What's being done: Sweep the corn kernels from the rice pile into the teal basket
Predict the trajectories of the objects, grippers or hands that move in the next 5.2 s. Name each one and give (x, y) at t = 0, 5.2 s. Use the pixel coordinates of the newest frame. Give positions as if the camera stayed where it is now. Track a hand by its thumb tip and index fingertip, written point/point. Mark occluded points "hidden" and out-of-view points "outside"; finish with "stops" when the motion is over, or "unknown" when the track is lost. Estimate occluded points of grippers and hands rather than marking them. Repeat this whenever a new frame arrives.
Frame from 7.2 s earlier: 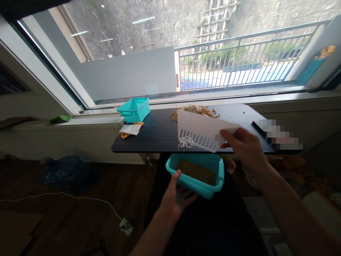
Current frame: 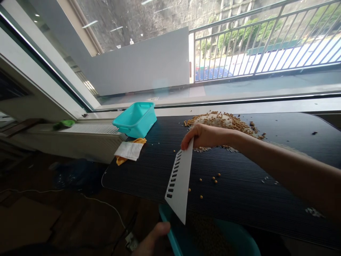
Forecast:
white slotted plastic scraper: (180, 178) (201, 153)
right hand: (189, 147)/(183, 150) (221, 142)/(217, 141)

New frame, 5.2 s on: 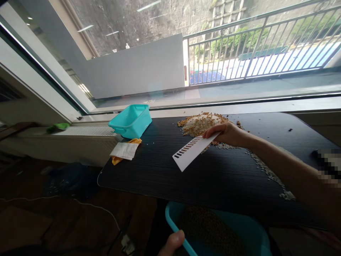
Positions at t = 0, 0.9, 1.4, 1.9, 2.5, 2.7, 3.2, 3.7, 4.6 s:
white slotted plastic scraper: (192, 150) (199, 157) (201, 156) (179, 145) (196, 157) (199, 160) (200, 160) (205, 166) (225, 172)
teal basket with kernels: hidden hidden (224, 238) (220, 233) (226, 238) (232, 240) (227, 239) (229, 241) (221, 231)
small heap of corn kernels and rice: hidden hidden hidden (202, 152) (210, 155) hidden hidden hidden (213, 179)
right hand: (209, 140)/(206, 139) (218, 144)/(214, 143) (219, 144)/(215, 143) (194, 136)/(191, 135) (217, 146)/(211, 145) (220, 148)/(215, 148) (220, 150)/(215, 149) (225, 156)/(220, 154) (269, 178)/(259, 170)

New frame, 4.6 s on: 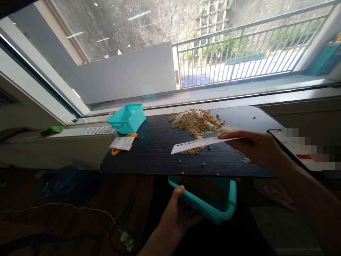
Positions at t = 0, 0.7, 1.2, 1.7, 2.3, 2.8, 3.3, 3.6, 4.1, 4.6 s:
white slotted plastic scraper: (200, 144) (209, 174) (267, 171) (225, 157) (205, 142) (215, 153) (218, 155) (220, 156) (224, 162) hidden
teal basket with kernels: (204, 196) (203, 197) (229, 199) (208, 201) (202, 198) (203, 198) (208, 200) (207, 200) (207, 200) (196, 198)
left hand: (181, 185)/(190, 190) (182, 190)/(191, 192) (207, 191)/(211, 191) (186, 195)/(194, 196) (181, 192)/(190, 195) (182, 192)/(191, 194) (185, 193)/(196, 197) (185, 194)/(195, 197) (185, 193)/(195, 196) (176, 194)/(185, 196)
right hand: (225, 142)/(221, 139) (236, 185)/(228, 177) (302, 196)/(295, 182) (253, 165)/(246, 158) (227, 146)/(224, 141) (240, 159)/(235, 153) unknown

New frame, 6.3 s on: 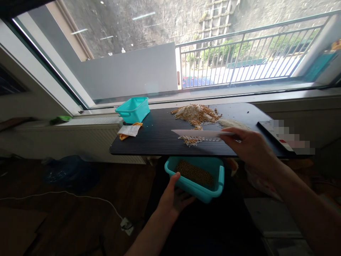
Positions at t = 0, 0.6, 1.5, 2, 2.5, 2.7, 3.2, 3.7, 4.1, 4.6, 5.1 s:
white slotted plastic scraper: (201, 134) (198, 138) (194, 136) (193, 138) (209, 147) (213, 144) (211, 141) (211, 141) (215, 146) (210, 142) (227, 136)
right hand: (221, 136)/(217, 134) (219, 137)/(216, 136) (214, 135)/(210, 134) (216, 137)/(212, 136) (229, 146)/(227, 144) (234, 146)/(232, 144) (232, 143)/(231, 140) (232, 142)/(229, 140) (237, 147)/(236, 144) (231, 143)/(230, 140) (249, 139)/(248, 135)

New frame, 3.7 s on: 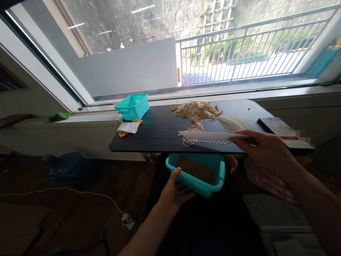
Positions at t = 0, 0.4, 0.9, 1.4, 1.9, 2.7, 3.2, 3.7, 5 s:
white slotted plastic scraper: (211, 137) (215, 142) (211, 138) (228, 132) (249, 135) (222, 143) (221, 135) (213, 135) (209, 135)
teal basket with kernels: (196, 173) (196, 173) (196, 173) (199, 173) (219, 175) (208, 176) (202, 174) (199, 174) (197, 173)
left hand: (179, 167)/(186, 171) (179, 167)/(185, 171) (179, 167)/(186, 171) (181, 167)/(188, 171) (200, 166)/(204, 170) (189, 168)/(194, 172) (184, 167)/(190, 171) (182, 166)/(188, 170) (180, 167)/(186, 170)
right hand: (232, 138)/(230, 136) (238, 143)/(236, 141) (232, 139)/(230, 136) (250, 135)/(249, 132) (272, 140)/(269, 135) (243, 147)/(241, 145) (241, 141)/(238, 137) (235, 138)/(233, 136) (233, 137)/(229, 135)

